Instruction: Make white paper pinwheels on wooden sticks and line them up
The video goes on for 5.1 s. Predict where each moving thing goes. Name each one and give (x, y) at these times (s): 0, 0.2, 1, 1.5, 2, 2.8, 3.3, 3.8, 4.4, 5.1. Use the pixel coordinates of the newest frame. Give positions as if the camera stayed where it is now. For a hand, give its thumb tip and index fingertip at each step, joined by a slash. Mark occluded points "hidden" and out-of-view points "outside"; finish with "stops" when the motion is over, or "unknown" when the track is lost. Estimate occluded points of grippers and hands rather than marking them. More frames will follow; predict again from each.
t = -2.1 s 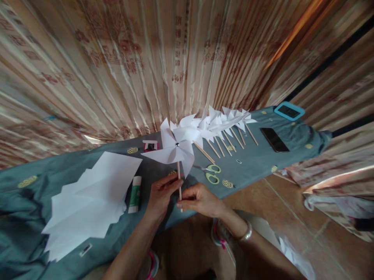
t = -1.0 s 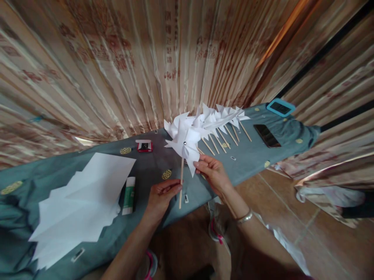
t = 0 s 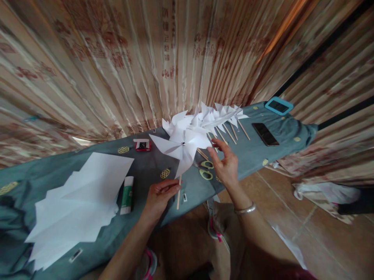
right hand: (210, 148)/(211, 140) (207, 150)/(205, 149) (183, 166)/(184, 177) (186, 168)/(189, 181) (208, 150)/(207, 145) (190, 163)/(190, 168) (184, 166)/(183, 173) (187, 165)/(186, 171) (176, 177)/(177, 187) (206, 153)/(206, 155)

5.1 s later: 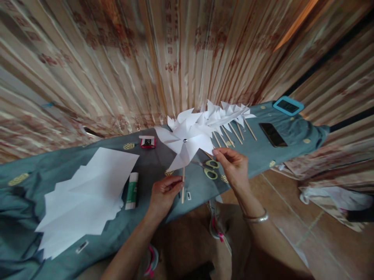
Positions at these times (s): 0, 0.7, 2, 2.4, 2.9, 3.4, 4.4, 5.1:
white paper pinwheel on a wooden stick: (185, 141) (183, 139) (180, 139) (166, 135) (168, 126) (178, 127) (174, 134) (172, 134)
left hand: (184, 183)/(185, 179) (185, 181)/(185, 179) (183, 181)/(182, 178) (179, 175)/(177, 170) (180, 173)/(176, 167) (178, 177)/(175, 171) (177, 183)/(175, 176) (166, 186)/(167, 177)
right hand: (213, 151)/(212, 153) (179, 174)/(181, 182) (188, 175)/(183, 180) (178, 184)/(180, 186) (187, 170)/(189, 173) (194, 162)/(196, 166) (192, 162)/(193, 166) (188, 160)/(187, 161)

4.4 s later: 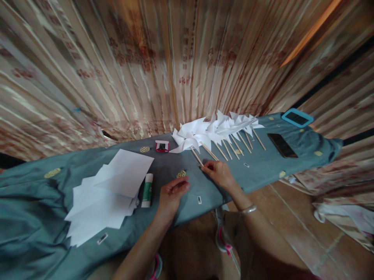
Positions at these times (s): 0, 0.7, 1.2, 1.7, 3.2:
black smartphone: (282, 145) (282, 145) (282, 145) (281, 146) (272, 182)
left hand: (191, 184)/(189, 178) (180, 187)/(181, 179) (194, 194)/(197, 189) (204, 196)/(209, 192) (212, 197)/(217, 193)
right hand: (202, 167)/(204, 171) (199, 164)/(198, 166) (216, 159)/(215, 159) (261, 145)/(277, 139) (281, 190)/(274, 187)

